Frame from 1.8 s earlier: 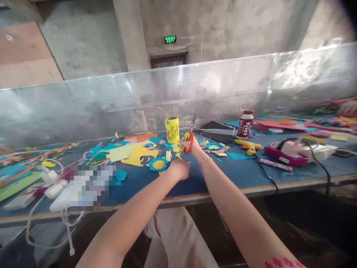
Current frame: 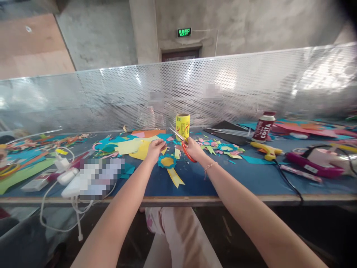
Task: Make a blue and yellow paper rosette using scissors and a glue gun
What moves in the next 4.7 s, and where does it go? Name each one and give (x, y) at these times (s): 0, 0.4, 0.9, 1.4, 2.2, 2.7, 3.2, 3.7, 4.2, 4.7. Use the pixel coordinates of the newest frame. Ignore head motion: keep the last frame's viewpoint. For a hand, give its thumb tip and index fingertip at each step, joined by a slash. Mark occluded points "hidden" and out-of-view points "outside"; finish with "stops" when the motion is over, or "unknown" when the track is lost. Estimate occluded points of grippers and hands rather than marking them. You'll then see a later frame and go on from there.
red and yellow scissors: (184, 143) (179, 147) (179, 148) (179, 149) (180, 149) (183, 149) (183, 150) (183, 150) (187, 151) (200, 157)
left hand: (167, 142)/(163, 141) (164, 139)/(162, 141) (166, 142)/(164, 143) (166, 142)/(165, 142) (165, 139)/(163, 141) (162, 138)/(161, 138) (164, 141)/(163, 141) (164, 141)/(164, 141) (161, 143)/(160, 144) (163, 152)/(163, 153)
right hand: (176, 147)/(184, 145) (174, 152)/(180, 150) (173, 153)/(181, 152) (174, 153)/(183, 154) (174, 152)/(183, 155) (176, 151)/(183, 153) (175, 153)/(184, 156) (174, 153)/(185, 157) (181, 152)/(189, 155) (179, 153)/(179, 152)

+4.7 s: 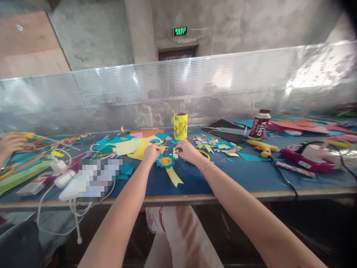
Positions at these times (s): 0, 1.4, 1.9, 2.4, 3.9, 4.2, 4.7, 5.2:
yellow hot glue gun: (263, 147) (263, 147) hidden hidden (220, 162) (218, 162) (214, 164) (204, 164)
left hand: (162, 151)/(161, 153) (173, 150)/(171, 151) (180, 163)/(179, 162) (170, 187)/(172, 191) (128, 211)/(133, 208) (159, 207)/(164, 201) (159, 209)/(165, 205) (153, 205)/(161, 204)
right hand: (177, 152)/(177, 151) (178, 144)/(180, 147) unknown

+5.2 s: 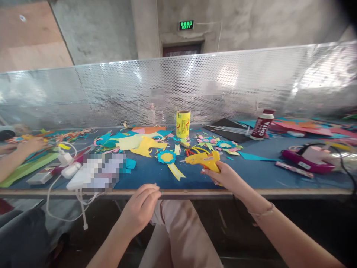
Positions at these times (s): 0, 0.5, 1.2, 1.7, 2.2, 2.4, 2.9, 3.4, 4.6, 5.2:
yellow hot glue gun: (205, 161) (200, 171) (201, 174) (201, 174) (202, 174) (202, 174) (203, 173) (216, 163) (221, 166) (221, 166)
small blue paper strip: hidden hidden hidden hidden hidden hidden hidden hidden (178, 183) (186, 181)
left hand: (155, 197)/(163, 196) (170, 181)/(171, 184) (170, 182)/(173, 185) (171, 183)/(174, 183) (170, 183)/(174, 183) (171, 182)/(174, 183) (171, 181)/(174, 184) (169, 172)/(168, 175) (177, 181)/(175, 183) (183, 185)/(182, 187)
right hand: (201, 170)/(206, 170) (202, 181)/(205, 181) (203, 184)/(211, 184) (205, 185)/(212, 185) (206, 186)/(212, 186) (206, 185)/(213, 185) (205, 183)/(212, 183) (220, 162)/(223, 159) (230, 198)/(232, 205) (193, 183)/(191, 184)

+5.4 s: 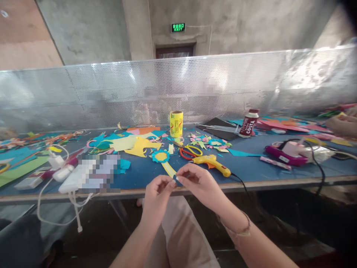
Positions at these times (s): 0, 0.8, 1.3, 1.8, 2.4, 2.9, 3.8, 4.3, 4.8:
small blue paper strip: (175, 177) (173, 168) (173, 175) stops
left hand: (174, 180)/(174, 184) (159, 176)/(164, 175) (161, 180)/(173, 175) (160, 183)/(172, 176) (160, 183)/(171, 176) (160, 184)/(171, 181) (162, 186)/(172, 185) stops
right hand: (178, 177)/(177, 178) (171, 164)/(173, 168) (174, 173)/(175, 176) (174, 177)/(174, 181) (174, 177)/(173, 180) (174, 177)/(174, 180) (179, 177)/(174, 178) (177, 179)/(172, 181) (178, 180)/(172, 182)

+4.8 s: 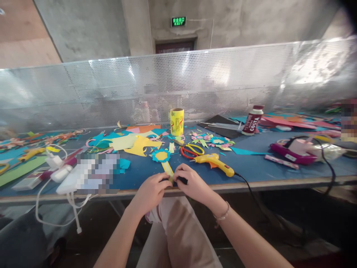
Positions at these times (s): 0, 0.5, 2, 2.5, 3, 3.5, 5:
left hand: (162, 186)/(173, 186) (159, 193)/(172, 188) (175, 233)/(187, 219) (174, 234)/(189, 220) (175, 234)/(188, 221) (177, 236)/(188, 224) (178, 250)/(188, 242)
right hand: (179, 180)/(173, 182) (186, 173)/(185, 171) (186, 222)/(188, 204) (185, 226)/(189, 210) (188, 222)/(188, 207) (184, 208)/(185, 207) (196, 242)/(175, 239)

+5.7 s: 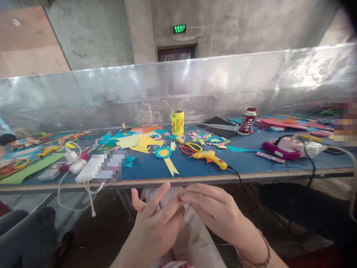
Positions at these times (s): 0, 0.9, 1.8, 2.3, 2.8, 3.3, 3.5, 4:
right hand: (191, 203)/(175, 201) (189, 198)/(182, 201) (191, 197)/(185, 204) (231, 192)/(228, 196) (214, 165)/(224, 164) (216, 163)/(219, 162) (213, 163)/(218, 162) (204, 162)/(215, 161)

